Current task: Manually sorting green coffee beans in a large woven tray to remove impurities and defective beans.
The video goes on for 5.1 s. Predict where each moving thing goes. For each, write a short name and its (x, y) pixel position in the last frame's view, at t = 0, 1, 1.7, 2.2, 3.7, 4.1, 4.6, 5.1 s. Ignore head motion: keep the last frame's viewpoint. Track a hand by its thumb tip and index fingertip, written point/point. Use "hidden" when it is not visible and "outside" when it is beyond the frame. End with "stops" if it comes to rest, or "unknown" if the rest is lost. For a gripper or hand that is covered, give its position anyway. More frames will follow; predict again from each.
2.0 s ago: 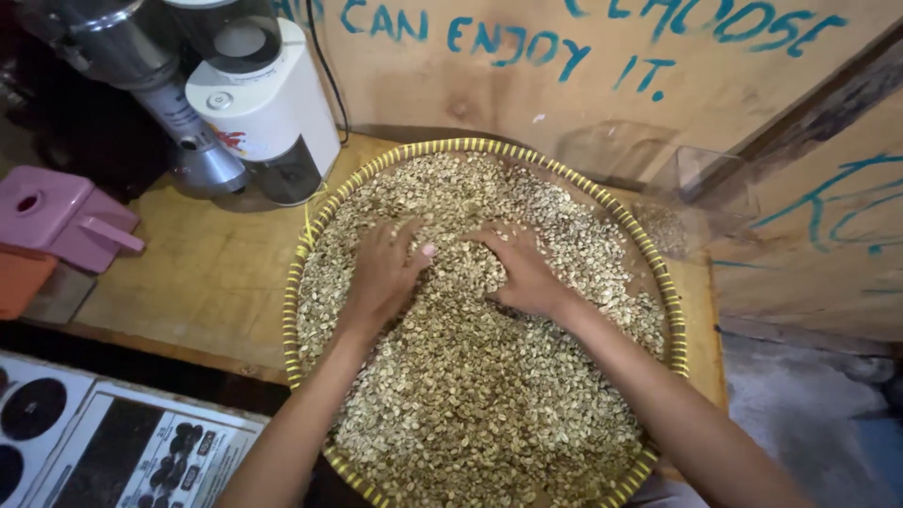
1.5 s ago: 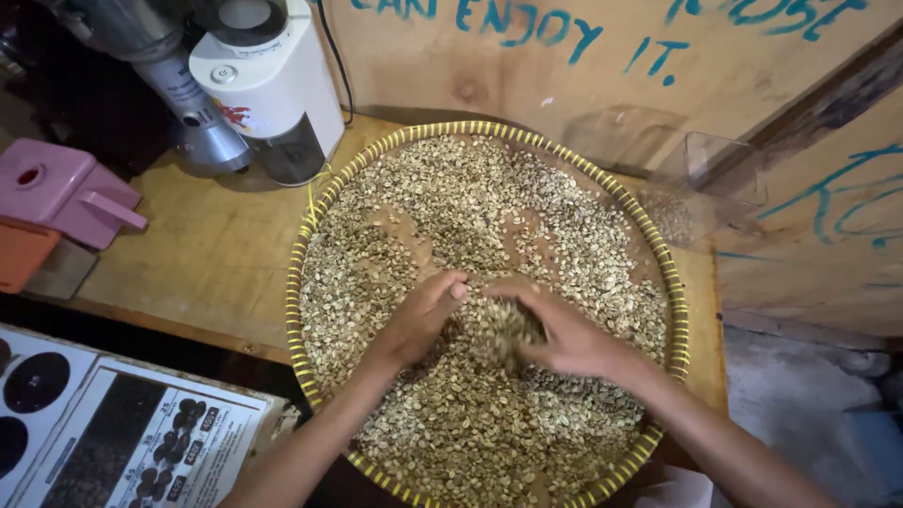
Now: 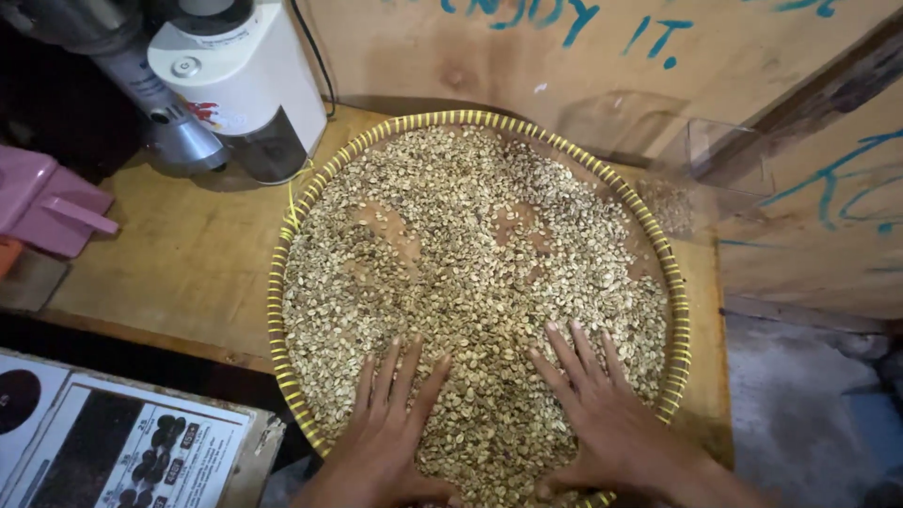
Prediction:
left hand: (464, 504)/(450, 358) (461, 314)/(475, 281) (402, 259)/(396, 233) (469, 263)/(446, 212) (408, 284)/(447, 262) (474, 416)/(475, 317) (452, 381)/(460, 257) (477, 315)/(481, 282)
right hand: (536, 501)/(532, 347) (515, 296)/(478, 232) (443, 344)/(425, 250) (478, 348)/(487, 283) (491, 302)/(459, 279) (500, 444)/(478, 350) (540, 374)/(503, 267) (519, 290)/(490, 226)

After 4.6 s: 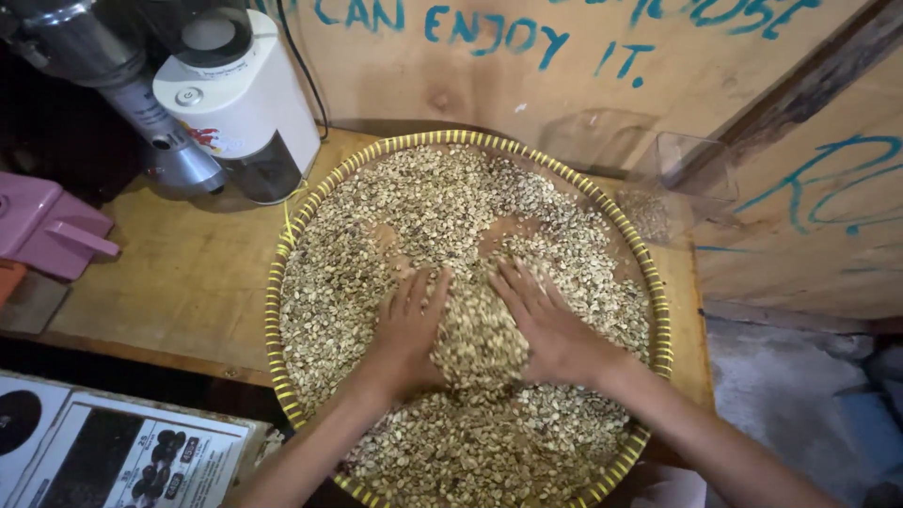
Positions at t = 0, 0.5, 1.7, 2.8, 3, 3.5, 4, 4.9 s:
left hand: (444, 386)/(448, 268) (466, 322)/(469, 290) (477, 300)/(444, 246) (447, 279)/(463, 261) (405, 276)/(427, 258) (329, 301)/(335, 280) (446, 285)/(474, 273) (455, 338)/(414, 279)
right hand: (528, 375)/(489, 275) (506, 298)/(476, 238) (467, 316)/(479, 268) (464, 252)/(450, 246) (481, 292)/(468, 276) (557, 354)/(539, 344) (547, 308)/(555, 260) (450, 382)/(427, 305)

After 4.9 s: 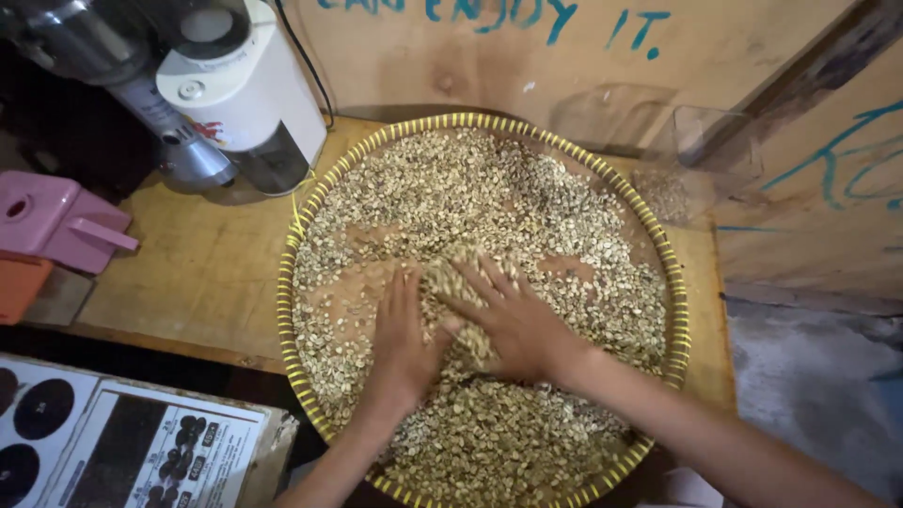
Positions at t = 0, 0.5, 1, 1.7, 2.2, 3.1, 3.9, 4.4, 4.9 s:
green coffee beans: (480, 310) (478, 308) (474, 309) (469, 299) (470, 298) (469, 293) stops
left hand: (458, 323)/(419, 263) (495, 287)/(481, 236) (444, 249)/(428, 218) (435, 249)/(427, 223) (418, 287)/(442, 257) (428, 290)/(440, 279) (436, 297)/(440, 290) (443, 302)/(450, 294) (445, 306)/(450, 297)
right hand: (457, 366)/(432, 289) (496, 363)/(498, 282) (511, 344)/(501, 261) (455, 429)/(427, 356) (480, 277)/(470, 258) (468, 348)/(467, 337) (509, 265)/(486, 268) (504, 260)/(485, 262) (476, 296)/(467, 283)

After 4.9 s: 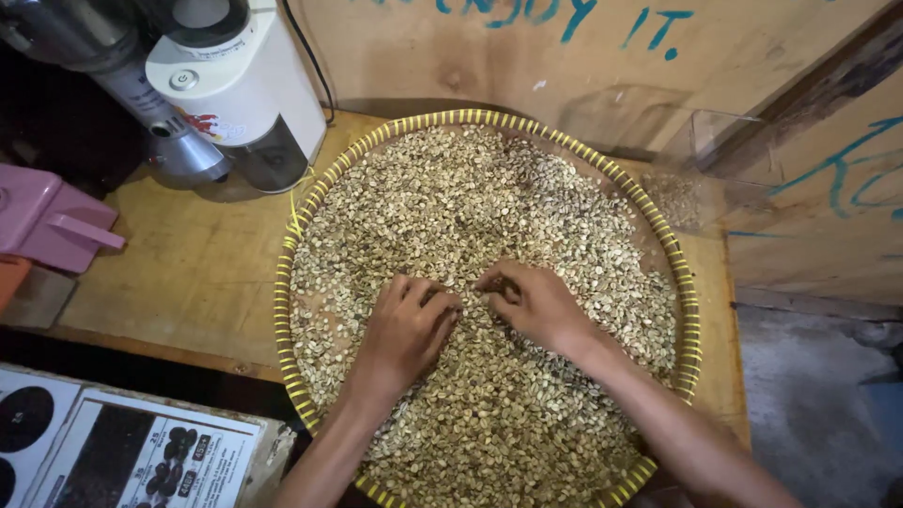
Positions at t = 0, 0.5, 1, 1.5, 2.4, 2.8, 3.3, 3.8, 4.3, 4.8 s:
left hand: (451, 317)/(456, 307) (451, 320)/(456, 310) (459, 326)/(463, 313) (457, 322)/(454, 305) (443, 311)/(443, 306) (474, 328)/(452, 299) (437, 300)/(437, 296) (437, 306)/(442, 299) stops
right hand: (484, 308)/(475, 294) (481, 311)/(474, 306) (526, 256)/(524, 276) (499, 289)/(494, 291) (495, 320)/(482, 315) (481, 351)/(481, 328) (491, 336)/(480, 329) (481, 341)/(461, 328) (463, 345)/(451, 342) (476, 353)/(465, 349)

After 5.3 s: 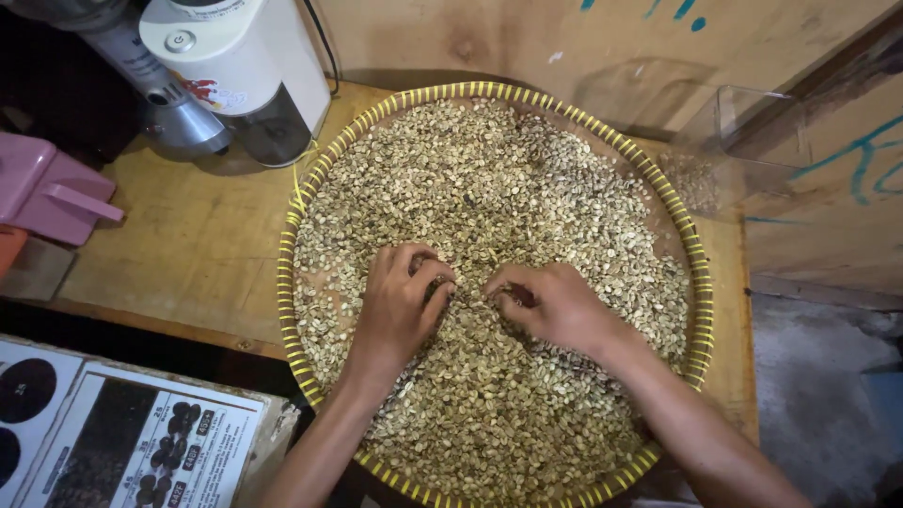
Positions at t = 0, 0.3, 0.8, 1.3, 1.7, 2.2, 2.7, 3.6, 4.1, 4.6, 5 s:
left hand: (449, 287)/(447, 280) (466, 317)/(466, 294) (443, 294)/(453, 289) (442, 291)/(449, 284) (439, 289)/(447, 285) (441, 289)/(448, 283) (435, 284)/(445, 278) (431, 280)/(451, 272) (458, 303)/(458, 282) (448, 284)/(447, 275) (445, 293)/(448, 281)
right hand: (502, 311)/(494, 309) (505, 311)/(496, 305) (488, 331)/(475, 331) (488, 335)/(471, 334) (487, 338)/(470, 335) (491, 340)/(473, 338) (475, 334)/(484, 330) (505, 305)/(479, 285) (525, 289)/(504, 277) (503, 329)/(482, 309) (491, 321)/(478, 316)

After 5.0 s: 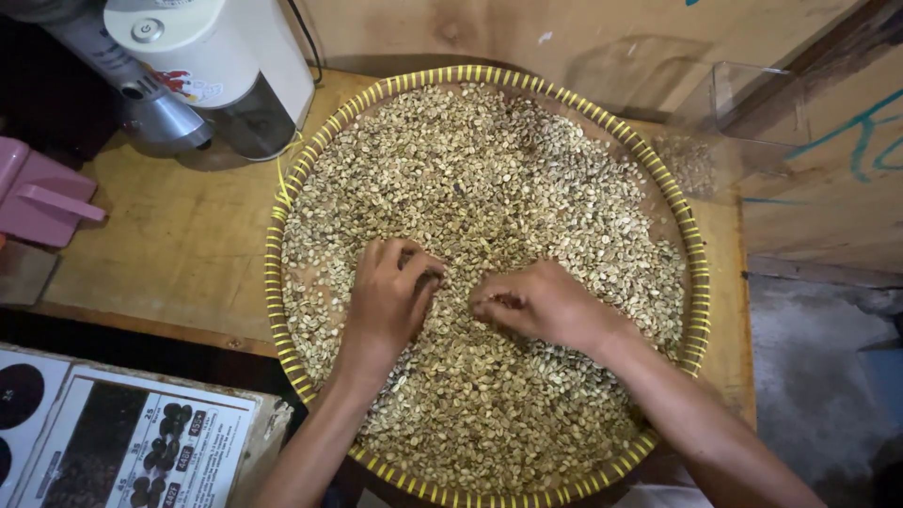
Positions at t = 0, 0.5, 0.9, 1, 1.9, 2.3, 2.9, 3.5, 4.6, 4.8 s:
left hand: (434, 286)/(437, 274) (434, 282)/(434, 276) (437, 281)/(435, 275) (446, 286)/(443, 274) (443, 283)/(443, 276) (461, 301)/(462, 290) (460, 300)/(461, 290) (460, 302)/(461, 291) (464, 306)/(463, 300) (464, 305)/(465, 297)
right hand: (481, 314)/(467, 309) (468, 331)/(467, 329) (483, 294)/(469, 296) (496, 276)/(479, 292) (508, 341)/(492, 317) (511, 336)/(488, 312) (508, 328)/(487, 313) (497, 303)/(482, 296) (496, 322)/(485, 312) (500, 324)/(486, 315)

